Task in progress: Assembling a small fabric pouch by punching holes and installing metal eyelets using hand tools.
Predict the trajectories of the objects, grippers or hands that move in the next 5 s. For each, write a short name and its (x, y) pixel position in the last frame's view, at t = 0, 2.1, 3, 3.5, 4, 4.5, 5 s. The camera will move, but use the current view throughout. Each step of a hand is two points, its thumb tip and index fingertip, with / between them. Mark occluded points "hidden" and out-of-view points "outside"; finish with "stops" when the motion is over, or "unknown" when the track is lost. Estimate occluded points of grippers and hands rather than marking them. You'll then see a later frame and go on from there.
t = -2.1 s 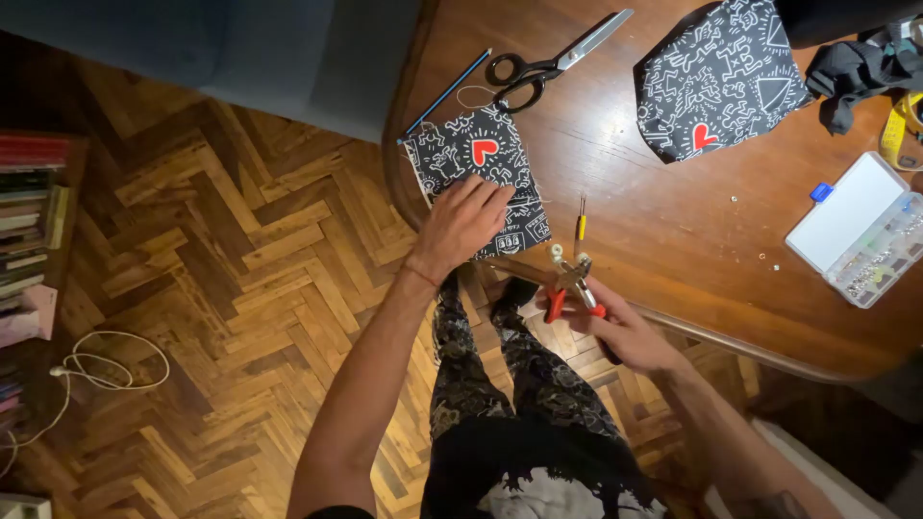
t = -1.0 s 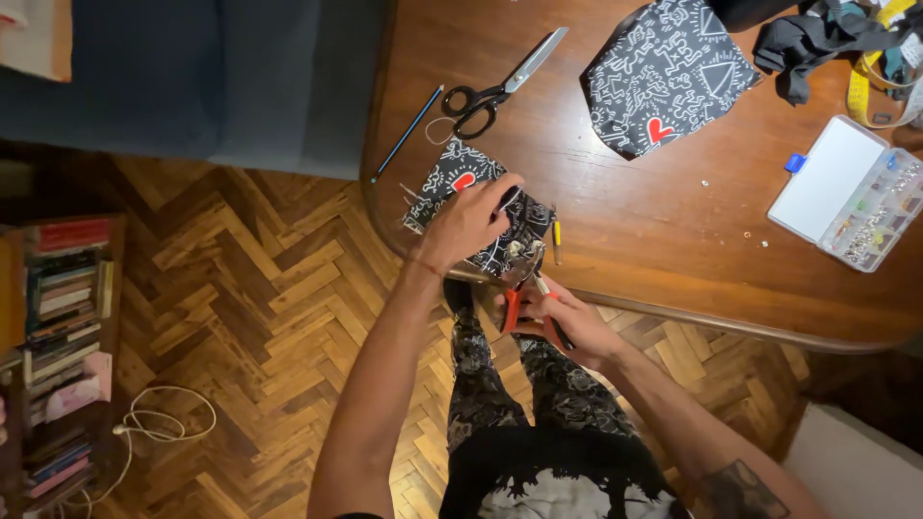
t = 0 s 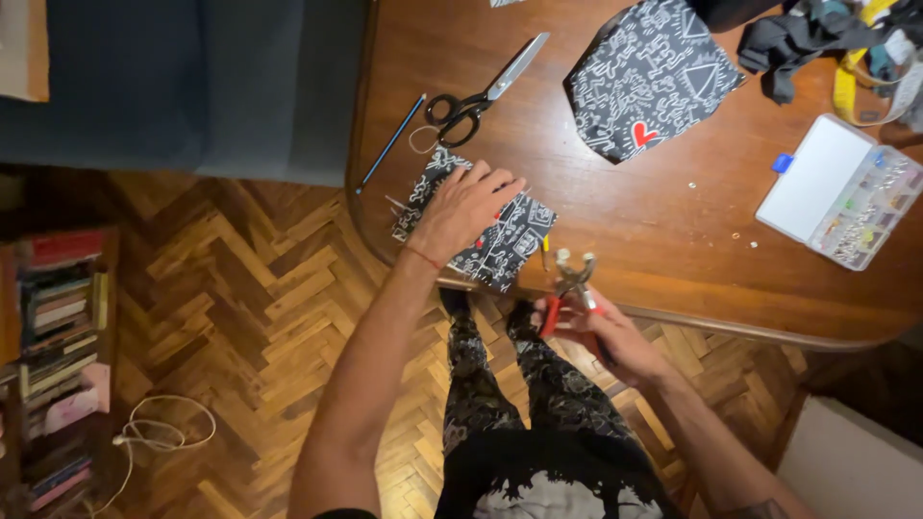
black and white patterned fabric pouch with red heart: (479, 219) (457, 194) (459, 194) (459, 192) (458, 196) (451, 200) (448, 201)
red-handled eyelet pliers: (573, 291) hidden (720, 279) (664, 252) (651, 257) (584, 300) (582, 301)
left hand: (493, 217)/(516, 190) (484, 245)/(470, 229) (482, 238)/(474, 220) (494, 249)/(478, 213) (492, 255)/(467, 232) (492, 273)/(466, 263) (468, 262)/(459, 267)

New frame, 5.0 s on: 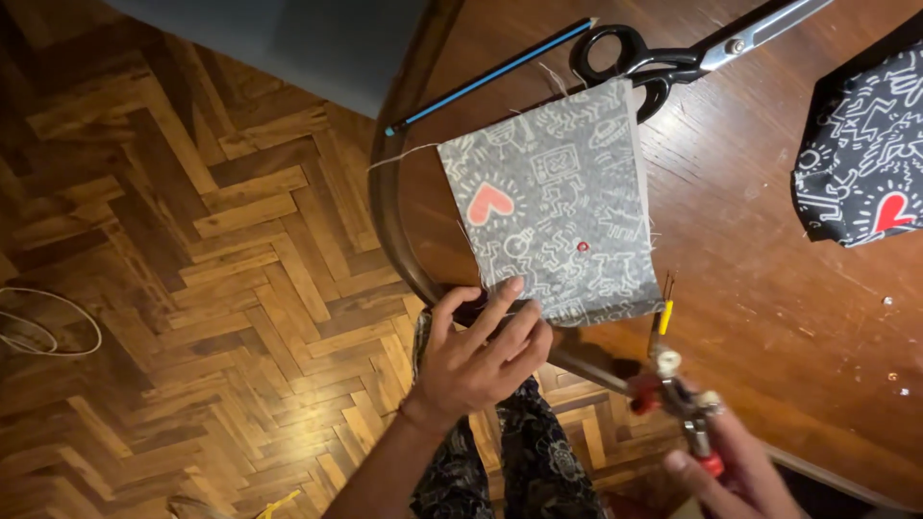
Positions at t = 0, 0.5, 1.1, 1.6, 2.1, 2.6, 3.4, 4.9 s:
black and white patterned fabric pouch with red heart: (555, 208) (575, 217) (587, 224) (574, 222) (576, 219) (572, 211) (567, 199) (563, 183)
red-handled eyelet pliers: (684, 412) (630, 398) (611, 371) (607, 385) (594, 361) (596, 357) (588, 378) (576, 354)
left hand: (554, 321)/(540, 326) (527, 321)/(525, 324) (531, 313)/(527, 319) (532, 325)/(530, 308) (531, 329)/(536, 310) (527, 290)/(531, 300) (531, 280)/(539, 272) (539, 286)/(538, 279)
right hand: (667, 456)/(666, 379) (622, 445)/(624, 397) (608, 394)/(575, 318) (610, 416)/(560, 354) (608, 377)/(547, 345) (613, 390)/(545, 357) (583, 414)/(559, 353) (576, 391)/(578, 318)

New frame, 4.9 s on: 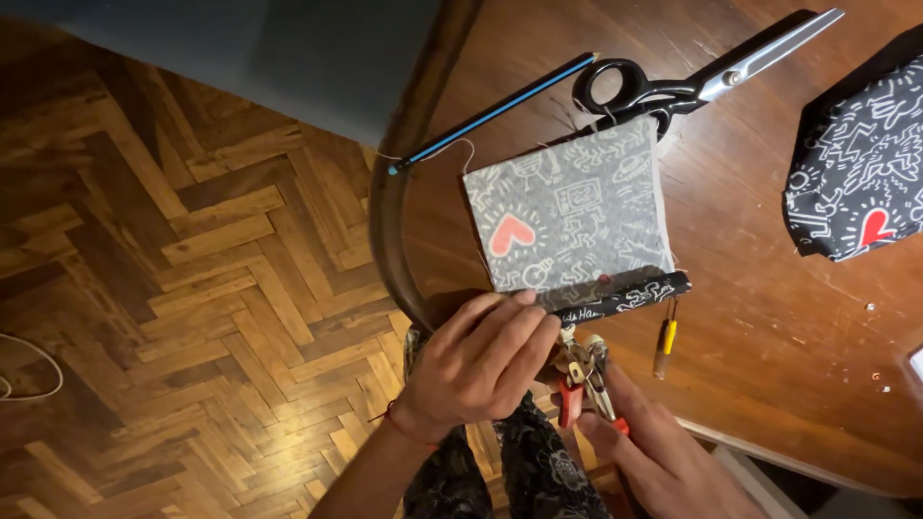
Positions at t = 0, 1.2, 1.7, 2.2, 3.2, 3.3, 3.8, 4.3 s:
black and white patterned fabric pouch with red heart: (573, 222) (575, 217) (573, 227) (576, 226) (579, 234) (580, 235) (582, 242) (584, 243)
red-handled eyelet pliers: (586, 383) (585, 366) (584, 367) (590, 364) (598, 375) (599, 378) (598, 390) (600, 389)
left hand: (554, 327)/(552, 319) (555, 309)/(551, 297) (572, 335)/(564, 333) (571, 347)/(568, 333) (554, 391)/(543, 389) (551, 390)/(544, 390) (555, 385)/(531, 397) (532, 388)/(527, 397)
right hand: (589, 423)/(584, 346) (593, 393)/(583, 341) (583, 391)/(576, 363) (599, 415)/(601, 354) (573, 405)/(578, 365) (572, 406)/(579, 380) (559, 407)/(573, 349) (571, 404)/(574, 364)

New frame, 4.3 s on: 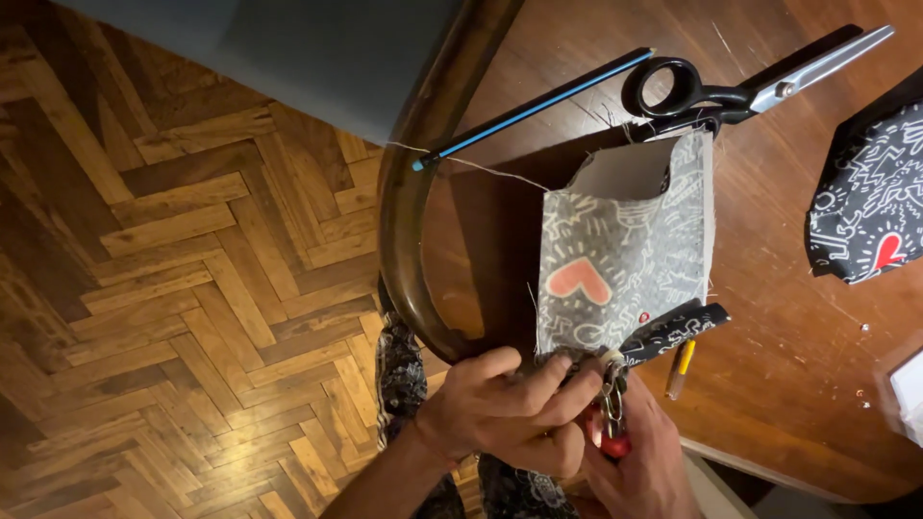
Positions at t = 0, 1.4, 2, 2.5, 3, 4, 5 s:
black and white patterned fabric pouch with red heart: (629, 257) (582, 278) outside outside outside outside hidden
red-handled eyelet pliers: (611, 408) (603, 380) outside outside outside outside hidden
left hand: (568, 418)/(562, 429) (702, 442)/(656, 385) outside outside outside unknown
right hand: (580, 423)/(583, 381) (594, 390)/(600, 415) outside outside outside outside unknown

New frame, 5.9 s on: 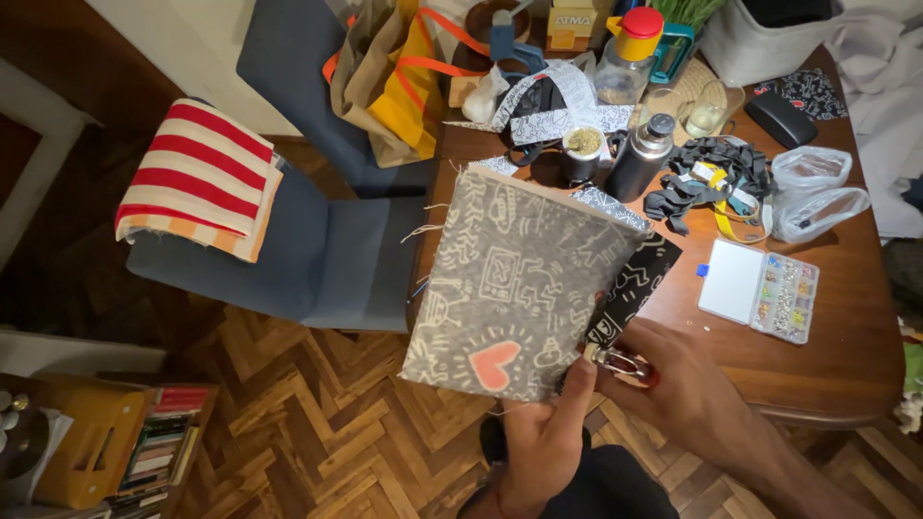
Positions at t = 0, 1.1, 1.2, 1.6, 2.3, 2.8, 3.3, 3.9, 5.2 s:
black and white patterned fabric pouch with red heart: (531, 285) (569, 318) (572, 320) (584, 328) (548, 315) (511, 328) (542, 263) (548, 261) (593, 294)
red-handled eyelet pliers: (626, 366) (652, 385) (651, 386) (657, 379) hidden hidden (612, 348) (618, 374) hidden
left hand: (587, 367)/(537, 309) (612, 407)/(582, 381) (613, 407)/(604, 409) (646, 426)/(622, 397) (487, 357)/(553, 335) (508, 450)/(537, 420) (529, 341)/(531, 317) (515, 326)/(518, 324) (533, 371)/(526, 331)
right hand: (588, 373)/(607, 366) (627, 386)/(656, 396) (624, 385)/(646, 393) (634, 373)/(648, 386) (595, 399)/(598, 351) (569, 394)/(561, 355) (593, 350)/(596, 326) (607, 384)/(584, 304) (639, 339)/(671, 301)

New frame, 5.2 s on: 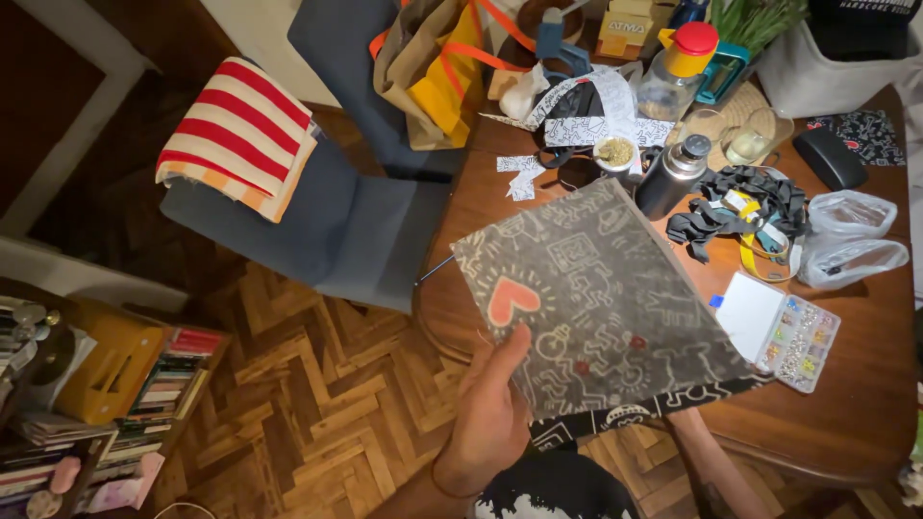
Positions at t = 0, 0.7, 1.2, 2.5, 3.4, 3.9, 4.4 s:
black and white patterned fabric pouch with red heart: (598, 310) (596, 322) (626, 358) (567, 345) (514, 301) (537, 268) (537, 268)
red-handled eyelet pliers: hidden hidden hidden (649, 361) (640, 376) (629, 384) (616, 381)
left hand: (525, 376)/(524, 335) (545, 371)/(572, 310) (583, 373)/(565, 330) (533, 312)/(535, 311) (534, 320)/(536, 315) (633, 367)/(619, 333) (636, 342)/(629, 335)
right hand: (641, 363)/(681, 330) (633, 406)/(625, 379) (640, 348)/(634, 331) (676, 301)/(681, 291) (643, 359)/(639, 345) (644, 357)/(640, 349) (642, 371)/(641, 358)

